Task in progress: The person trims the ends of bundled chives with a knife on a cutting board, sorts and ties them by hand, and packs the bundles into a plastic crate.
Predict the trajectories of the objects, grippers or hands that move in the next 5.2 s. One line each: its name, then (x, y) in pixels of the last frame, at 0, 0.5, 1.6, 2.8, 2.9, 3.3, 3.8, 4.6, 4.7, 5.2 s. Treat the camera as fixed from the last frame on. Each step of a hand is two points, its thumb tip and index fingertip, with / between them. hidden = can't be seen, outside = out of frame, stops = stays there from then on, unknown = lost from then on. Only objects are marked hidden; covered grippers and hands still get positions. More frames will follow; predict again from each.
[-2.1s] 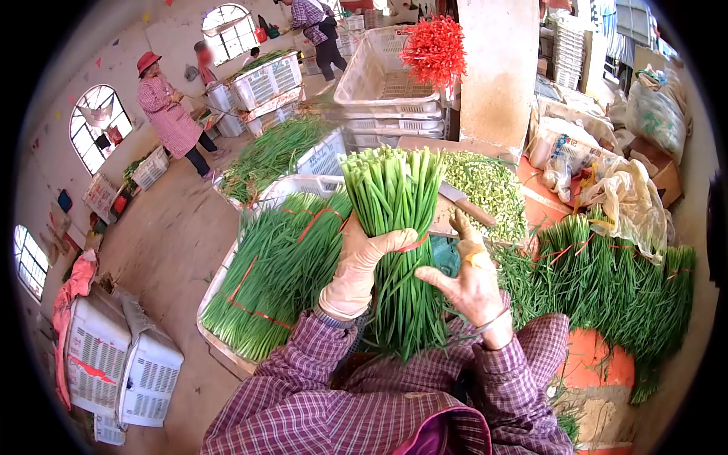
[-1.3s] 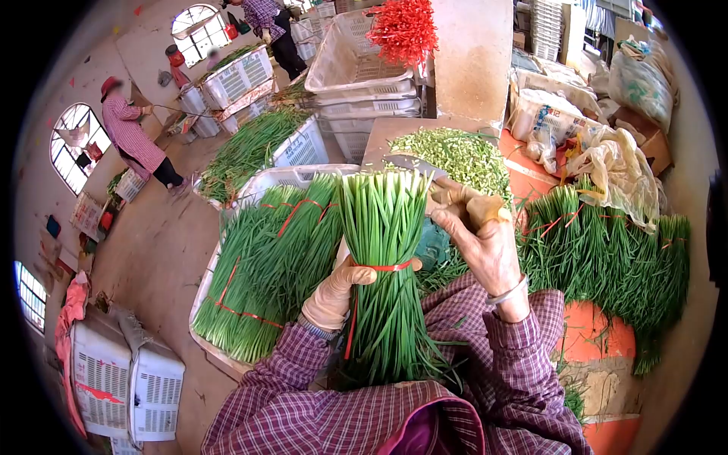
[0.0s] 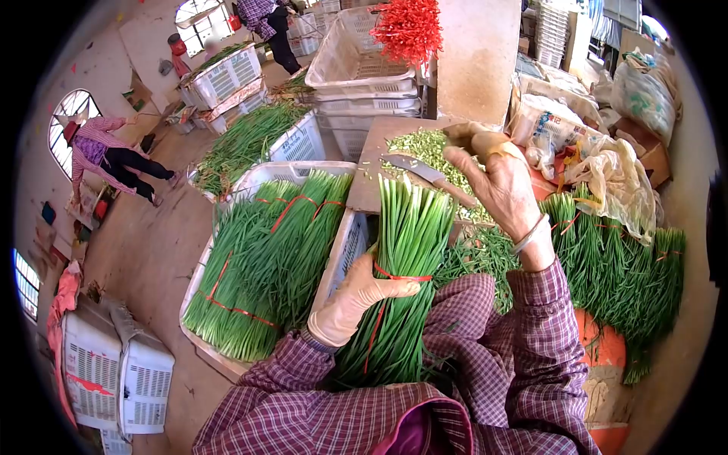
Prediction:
chive bundle tied with red band: (398, 284) (406, 286) (329, 191) (317, 162) (319, 165) (338, 157) (352, 185) (373, 201) (374, 201) (378, 205)
left hand: (418, 291)/(414, 245) (425, 289)/(421, 246) (295, 167)/(303, 142) (266, 135)/(278, 121) (273, 139)/(285, 122) (317, 146)/(321, 130) (343, 167)/(338, 147) (368, 189)/(368, 169) (372, 190)/(372, 168) (375, 195)/(376, 175)
right hand: (459, 149)/(470, 147) (455, 131)/(461, 131) (451, 292)/(448, 286) (396, 221)/(388, 209) (390, 216)/(384, 205) (373, 186)/(377, 174) (388, 150)/(387, 144) (405, 141)/(419, 153) (402, 147)/(415, 155) (416, 154)/(421, 160)

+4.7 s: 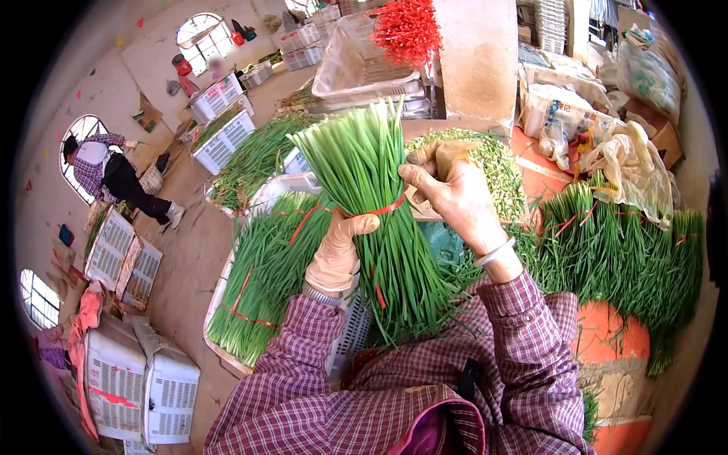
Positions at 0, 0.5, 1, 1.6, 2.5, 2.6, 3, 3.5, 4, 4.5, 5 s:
chive bundle tied with red band: (381, 225) (387, 226) (386, 232) (387, 234) (393, 245) (389, 242) (391, 244) (386, 246) (389, 248) (375, 208) (177, 184)
left hand: (378, 215)/(377, 190) (382, 217)/(383, 195) (379, 224)/(390, 189) (378, 224)/(398, 199) (381, 215)/(411, 208) (376, 213)/(405, 206) (375, 211)/(395, 204) (372, 217)/(395, 209) (379, 223)/(409, 214) (370, 183)/(372, 161) (182, 164)/(179, 149)
right hand: (404, 168)/(420, 174) (421, 172)/(427, 176) (523, 95)/(512, 97) (441, 193)/(440, 189) (488, 129)/(490, 129) (498, 139)/(500, 133) (414, 214)/(412, 200) (416, 208)/(418, 195) (428, 167)/(433, 164) (389, 244)/(415, 184) (445, 251)/(437, 242)

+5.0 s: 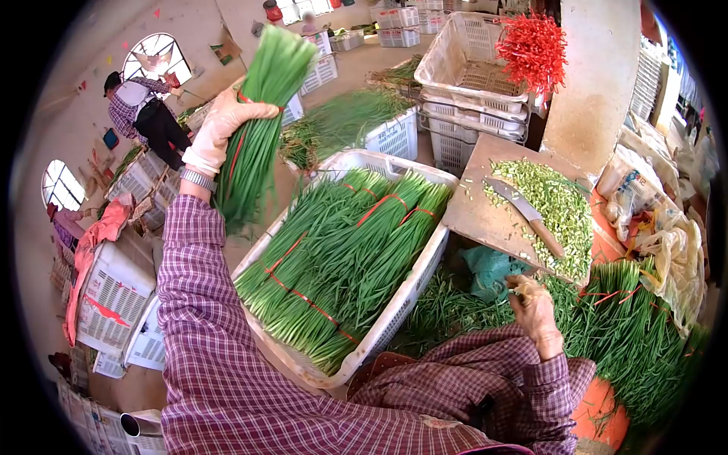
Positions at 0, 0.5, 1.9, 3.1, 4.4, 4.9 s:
chive bundle tied with red band: (257, 127) (359, 197) hidden (378, 193) stops
chive bundle tied with red band: hidden hidden outside (524, 263) (442, 203) (441, 205)
knife with wooden handle: (527, 213) (527, 213) (527, 213) (527, 213) (547, 239) (532, 252)
left hand: (274, 108)/(272, 89) (374, 177)/(374, 170) (419, 236)/(413, 209) (491, 295)/(553, 210) (510, 246)/(510, 185) (509, 239)/(510, 194)
right hand: (514, 294)/(511, 282) (601, 324)/(604, 316) outside (525, 271)/(524, 256) (554, 274)/(562, 264) (542, 283)/(551, 274)

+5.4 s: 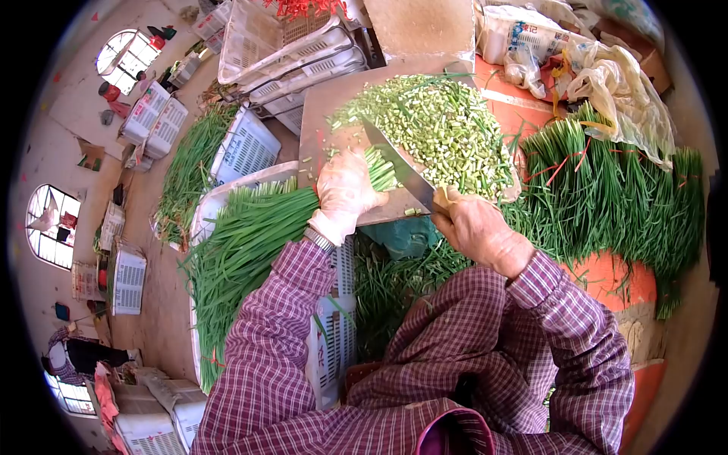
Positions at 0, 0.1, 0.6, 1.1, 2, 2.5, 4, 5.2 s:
chive bundle tied with red band: (284, 214) (284, 214) (283, 227) (280, 234) (323, 286) (425, 234) (343, 336) (345, 334)
knife with wooden handle: (415, 184) (408, 183) (434, 151) (439, 180) stops
left hand: (381, 197)/(356, 159) (382, 197)/(358, 160) (393, 202)/(353, 128) (317, 243)/(340, 230) (310, 321)/(302, 286) (402, 434)/(346, 346) (354, 372)/(339, 322) (334, 356)/(329, 320)
right hand: (434, 217)/(443, 206) (418, 204)/(429, 196) (443, 166)/(449, 154) (320, 209)/(297, 190) (362, 268)/(365, 244) (398, 329)/(411, 279) (406, 249)/(422, 240) (444, 274)/(437, 288)

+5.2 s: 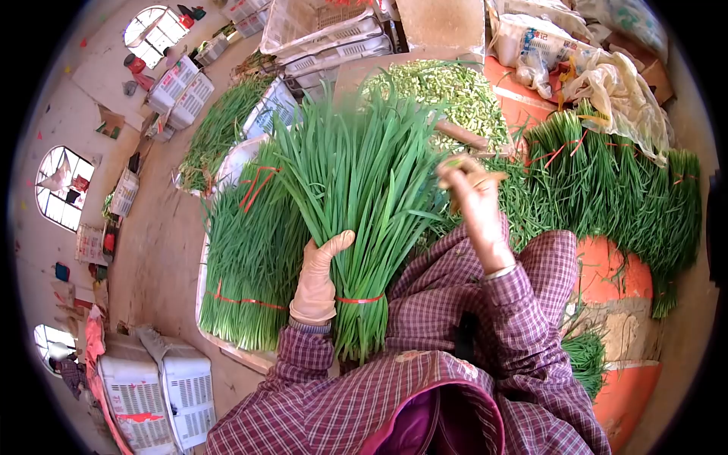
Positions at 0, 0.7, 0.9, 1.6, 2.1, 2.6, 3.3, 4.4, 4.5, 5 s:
chive bundle tied with red band: (361, 222) (363, 227) (361, 226) (362, 234) (380, 228) (375, 228) (376, 228) (374, 231) (376, 229) (392, 220)
left hand: (349, 236)/(347, 214) (353, 235)/(350, 215) (351, 234)/(348, 214) (346, 238)/(342, 220) (368, 239)/(355, 213) (369, 237)/(359, 215) (369, 238)/(357, 215) (356, 233)/(355, 213) (356, 227)/(354, 210) (355, 166)/(384, 164)
right hand: (444, 166)/(439, 180) (400, 234)/(405, 227) (425, 211)/(424, 213) (430, 231)/(433, 208) (360, 184)/(369, 178) (372, 211)/(385, 203) (426, 142)/(415, 156) (423, 222)/(432, 221) (432, 208)/(442, 201) (414, 235)/(380, 193)

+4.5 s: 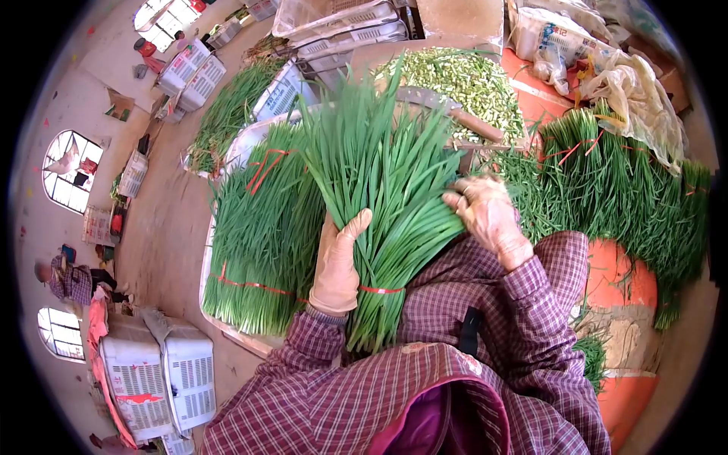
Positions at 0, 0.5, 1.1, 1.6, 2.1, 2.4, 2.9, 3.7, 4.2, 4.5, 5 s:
chive bundle tied with red band: (384, 216) (402, 208) (349, 164) (350, 192) (356, 205) (365, 214) (342, 225) (365, 231) (369, 231) (375, 234) (390, 223)
left hand: (364, 214)/(363, 195) (365, 150)/(396, 149) (318, 227)/(311, 95) (343, 205)/(339, 137) (347, 214)/(350, 147) (360, 218)/(361, 156) (356, 228)/(337, 167) (390, 240)/(346, 166) (391, 243)/(344, 167) (399, 243)/(346, 169) (407, 243)/(360, 175)
right hand: (444, 198)/(455, 191) (424, 225)/(391, 179) (348, 168)/(365, 117) (369, 156)/(406, 108) (392, 71)/(386, 43) (467, 12)/outside (651, 80)/(656, 82) (347, 102)/(367, 92) (357, 40)/(355, 39) (359, 109)/(358, 88) (373, 119)/(376, 111)

